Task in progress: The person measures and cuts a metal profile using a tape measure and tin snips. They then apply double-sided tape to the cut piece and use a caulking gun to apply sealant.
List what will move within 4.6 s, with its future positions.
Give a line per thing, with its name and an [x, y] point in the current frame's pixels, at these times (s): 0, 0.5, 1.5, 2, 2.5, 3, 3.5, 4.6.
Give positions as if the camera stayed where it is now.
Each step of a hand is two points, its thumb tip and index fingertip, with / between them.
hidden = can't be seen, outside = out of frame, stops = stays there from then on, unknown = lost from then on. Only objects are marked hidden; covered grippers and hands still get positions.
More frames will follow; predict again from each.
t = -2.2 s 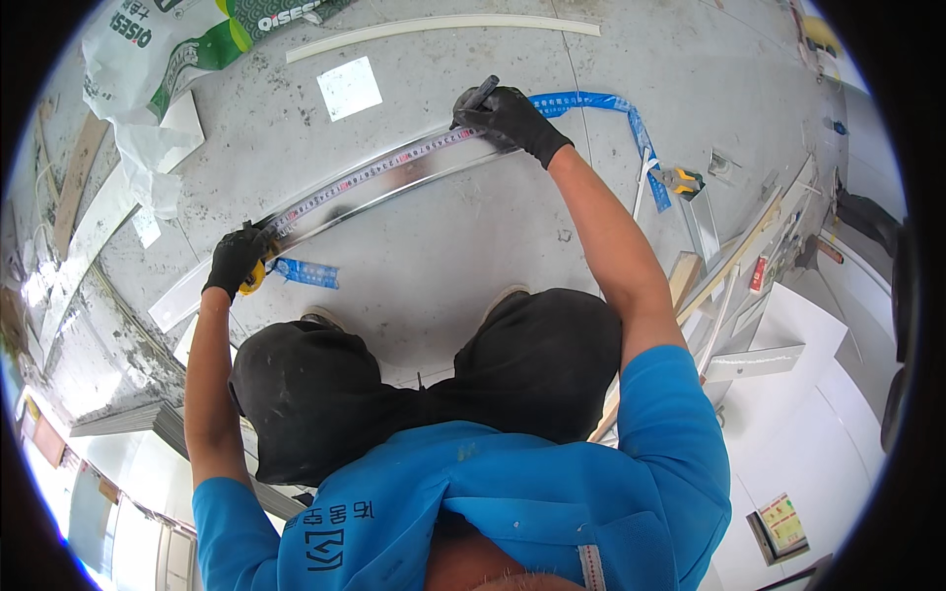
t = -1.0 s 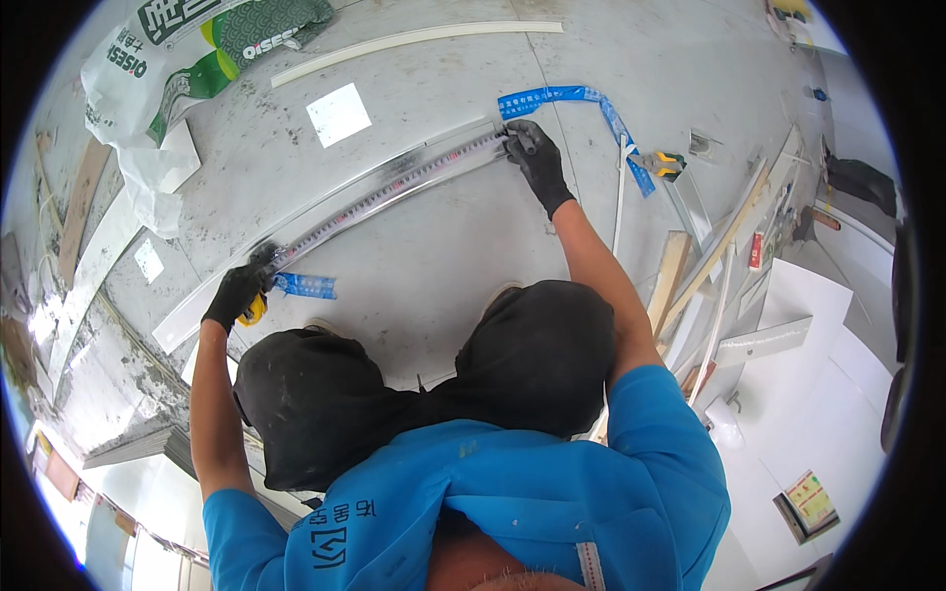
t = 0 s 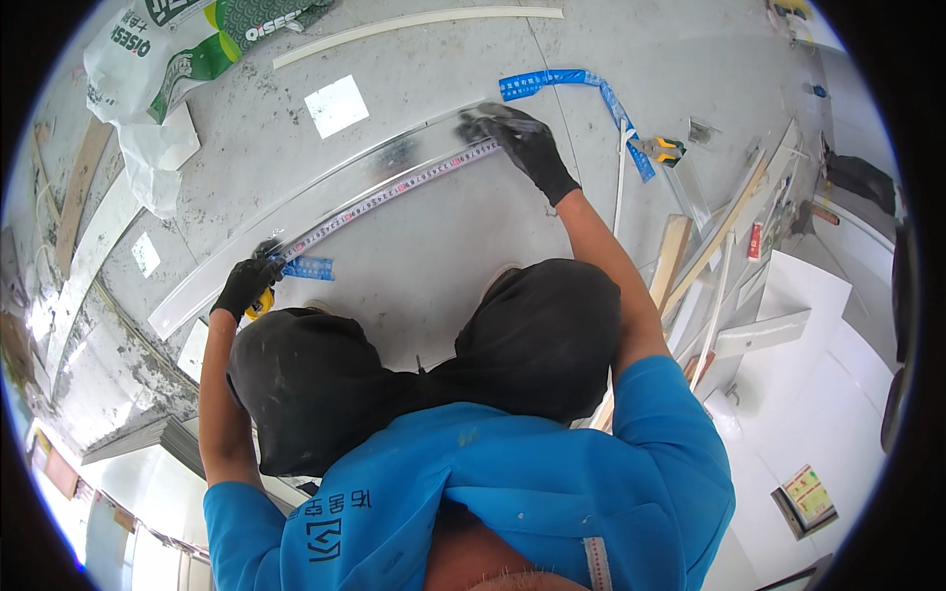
yellow tape measure: [260, 303] [260, 304] [264, 304] [264, 304] [261, 300] [255, 292] [250, 275] [271, 237]
black marker pen: [492, 120] [468, 129] [470, 129] [473, 124] [532, 106] [516, 98] [502, 96] [617, 61]
left hand: [275, 263]/[273, 278] [275, 263]/[274, 279] [276, 266]/[275, 282] [274, 265]/[274, 280] [273, 262]/[270, 277] [263, 253]/[268, 264] [257, 239]/[253, 246] [263, 178]/[281, 206]
right hand: [487, 125]/[480, 118] [447, 147]/[460, 144] [445, 146]/[457, 142] [448, 135]/[458, 138] [515, 110]/[517, 97] [499, 114]/[511, 99] [485, 108]/[496, 97] [611, 48]/[588, 50]

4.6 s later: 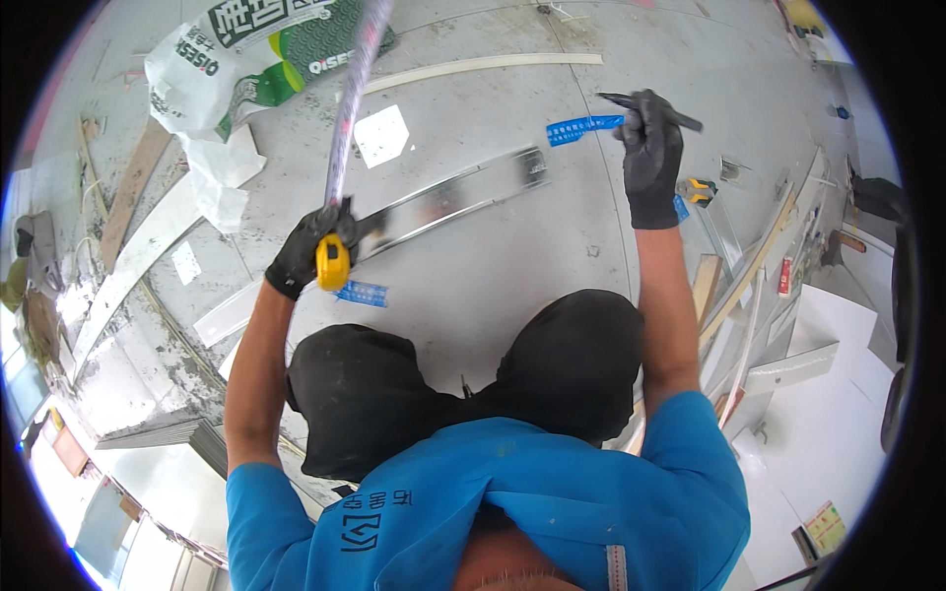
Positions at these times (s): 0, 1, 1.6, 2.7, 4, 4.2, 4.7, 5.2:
yellow tape measure: [333, 262] [395, 257] [486, 233] [517, 291] [530, 285] stops
black marker pen: [650, 111] [533, 195] [548, 209] [603, 315] hidden hidden hidden hidden
silver metal profile: [387, 226] [387, 226] [387, 226] [387, 226] [387, 226] [388, 212] [421, 179] [440, 178]
yellow and green tin snips: [696, 189] [696, 189] [696, 189] [697, 166] [662, 223] [613, 238] [565, 237] [572, 227]
left hand: [328, 206]/[343, 233] [420, 156]/[472, 160] [525, 176]/[520, 183] [538, 266]/[528, 233] [512, 205]/[498, 178] [391, 253]/[380, 179] [394, 231]/[393, 166] [390, 245]/[391, 170]
right hand: [644, 98]/[625, 100] [532, 219]/[507, 168] [549, 219]/[534, 199] [688, 174]/[691, 169] [628, 239]/[596, 193] [588, 254]/[586, 229] [554, 269]/[562, 227] [557, 259]/[567, 208]

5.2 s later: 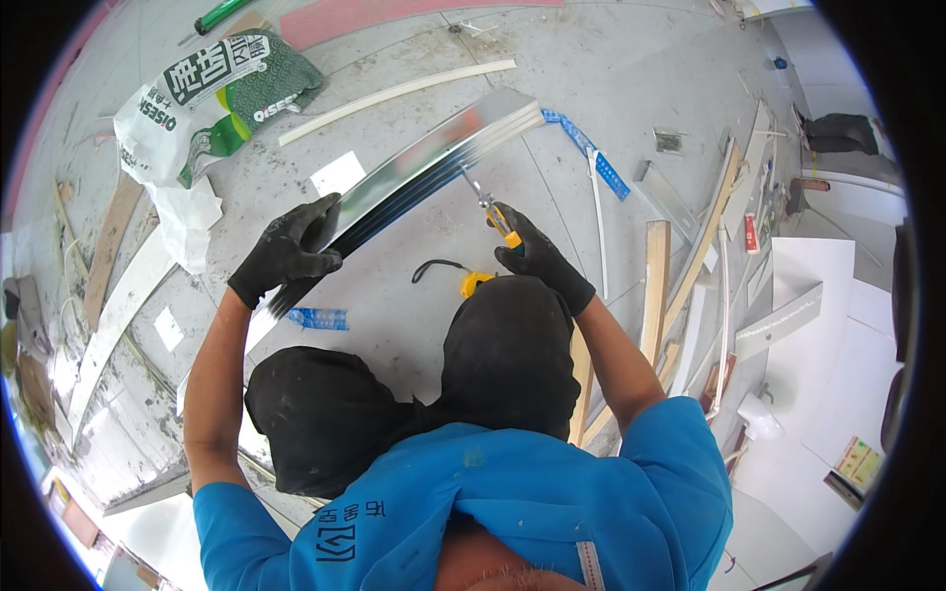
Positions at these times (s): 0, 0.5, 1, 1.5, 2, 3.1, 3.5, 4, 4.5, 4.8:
silver metal profile: [377, 199] [377, 212] [370, 214] [369, 213] [368, 216] [359, 222] [371, 225] [366, 236] [367, 236] [367, 226]
yellow and green tin snips: [495, 214] [490, 217] [483, 217] [484, 218] [485, 218] [479, 217] [476, 221] [466, 226] [468, 221] [470, 213]
left hand: [335, 263]/[330, 197] [329, 276]/[326, 207] [320, 279]/[323, 211] [317, 278]/[321, 209] [323, 280]/[319, 213] [313, 288]/[315, 223] [337, 278]/[334, 219] stops
right hand: [497, 253]/[498, 205] [490, 250]/[489, 200] [487, 250]/[483, 202] [491, 248]/[486, 204] [491, 247]/[486, 201] [480, 233]/[484, 202] [472, 229]/[478, 205] [463, 242]/[461, 216] [462, 251]/[459, 222] [457, 247]/[463, 225]

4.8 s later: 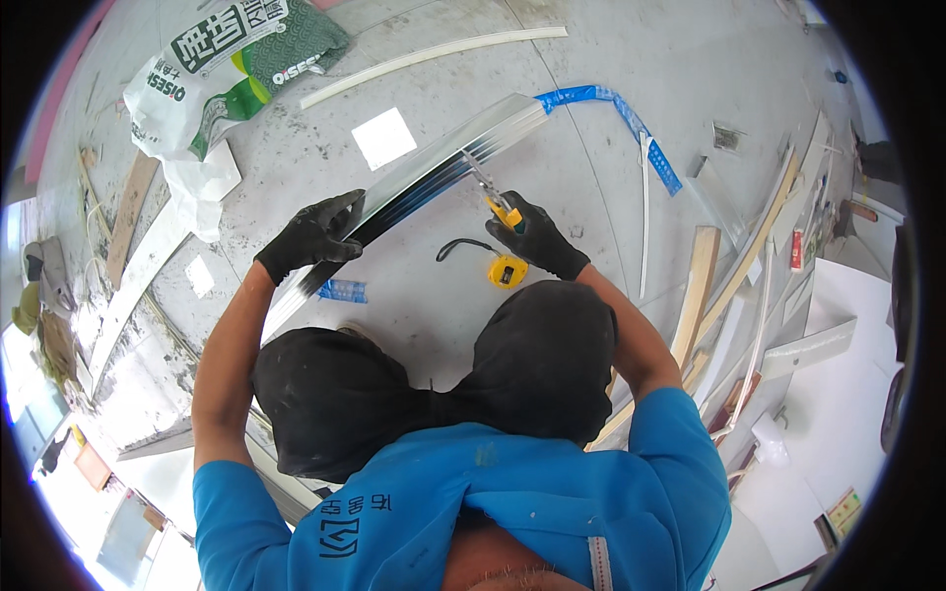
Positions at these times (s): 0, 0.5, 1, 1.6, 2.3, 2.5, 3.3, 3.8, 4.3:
silver metal profile: [390, 198] [391, 191] [386, 184] [384, 163] [358, 97] [466, 37] [545, 95] [546, 103] [546, 105]
yellow and green tin snips: [498, 201] [505, 192] [504, 199] [503, 189] [460, 43] [567, 8] [558, 172] [524, 223] [506, 218]
left hand: [355, 253]/[356, 194] [358, 242]/[359, 183] [355, 224]/[358, 177] [354, 226]/[339, 173] [307, 59]/[353, 13] outside [465, 214]/[450, 177] [454, 215]/[438, 173] [461, 215]/[448, 174]
right hand: [488, 226]/[497, 202] [501, 211]/[512, 192] [515, 222]/[521, 202] [500, 208]/[499, 199] [473, 74]/[456, 70] [525, 42]/[501, 34] [549, 195]/[556, 182] [533, 242]/[541, 251] [514, 236]/[520, 241]

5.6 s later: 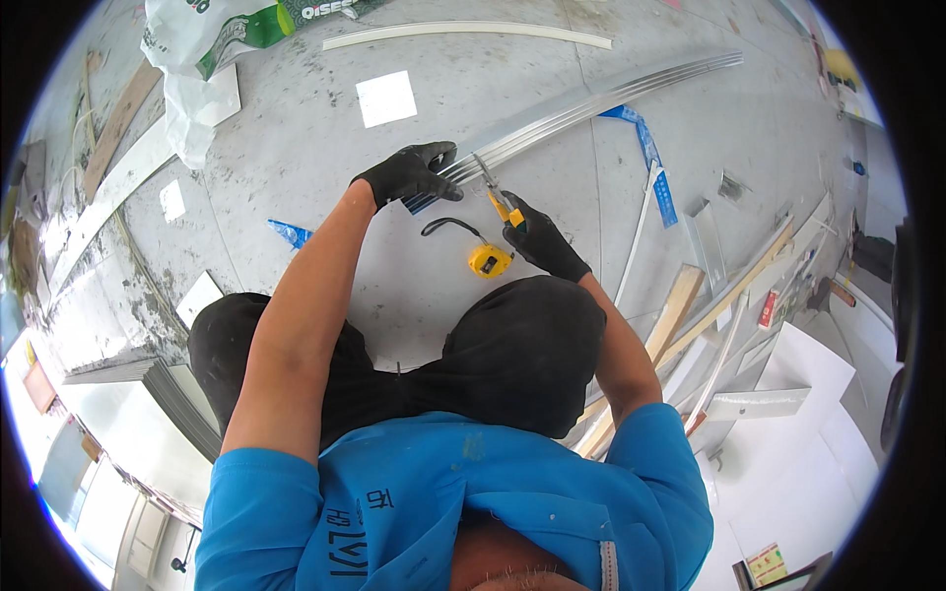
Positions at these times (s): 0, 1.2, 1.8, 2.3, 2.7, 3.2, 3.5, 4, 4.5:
right hand: [504, 230]/[506, 195] [507, 231]/[506, 195] [508, 229]/[506, 193] [500, 229]/[501, 193] [502, 224]/[501, 186] [496, 223]/[497, 189] [492, 227]/[498, 201] [497, 226]/[506, 206] [496, 224]/[509, 216]

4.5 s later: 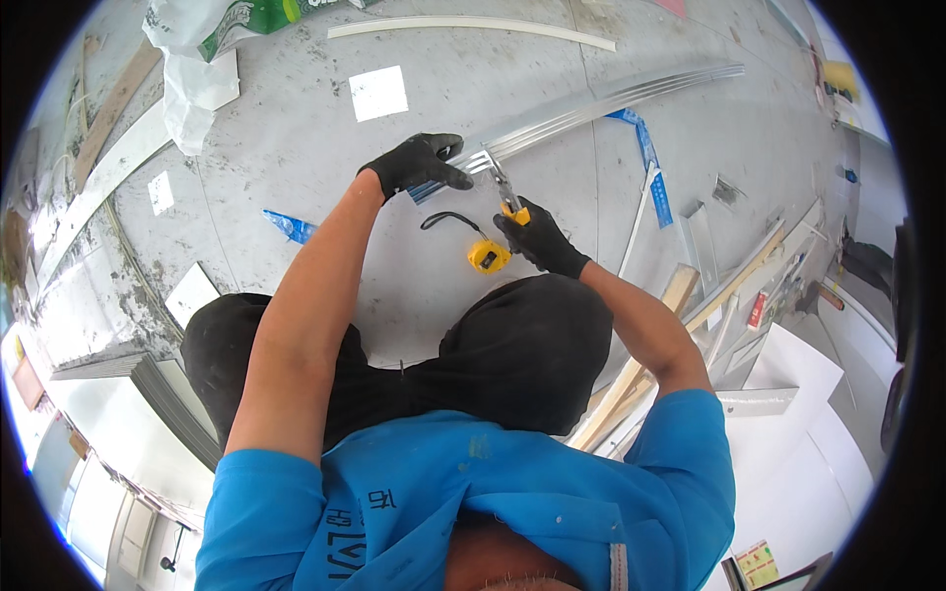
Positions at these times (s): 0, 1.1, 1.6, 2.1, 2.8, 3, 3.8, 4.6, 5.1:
silver metal profile: [573, 114] [593, 129] [583, 92] [621, 99] [616, 68] [598, 56] [542, 68] [601, 100] [601, 100]
yellow and green tin snips: [510, 201] [554, 248] [577, 263] [577, 263] [577, 263] [565, 242] [557, 251] [561, 187] [559, 175]
left hand: [468, 186]/[460, 147] [470, 158]/[467, 158] [476, 126]/[455, 115] [491, 85]/[507, 71] [498, 43]/[501, 60] [466, 38]/[470, 57] [383, 90]/[394, 96] [495, 222]/[481, 218] [494, 230]/[482, 200]
right hand: [496, 220]/[508, 213] [547, 247]/[554, 240] [609, 90]/[585, 89] [663, 122]/[651, 123] [564, 210]/[585, 189] [543, 248]/[567, 227] [529, 249]/[515, 237] [513, 218]/[500, 212] [502, 210]/[487, 203]

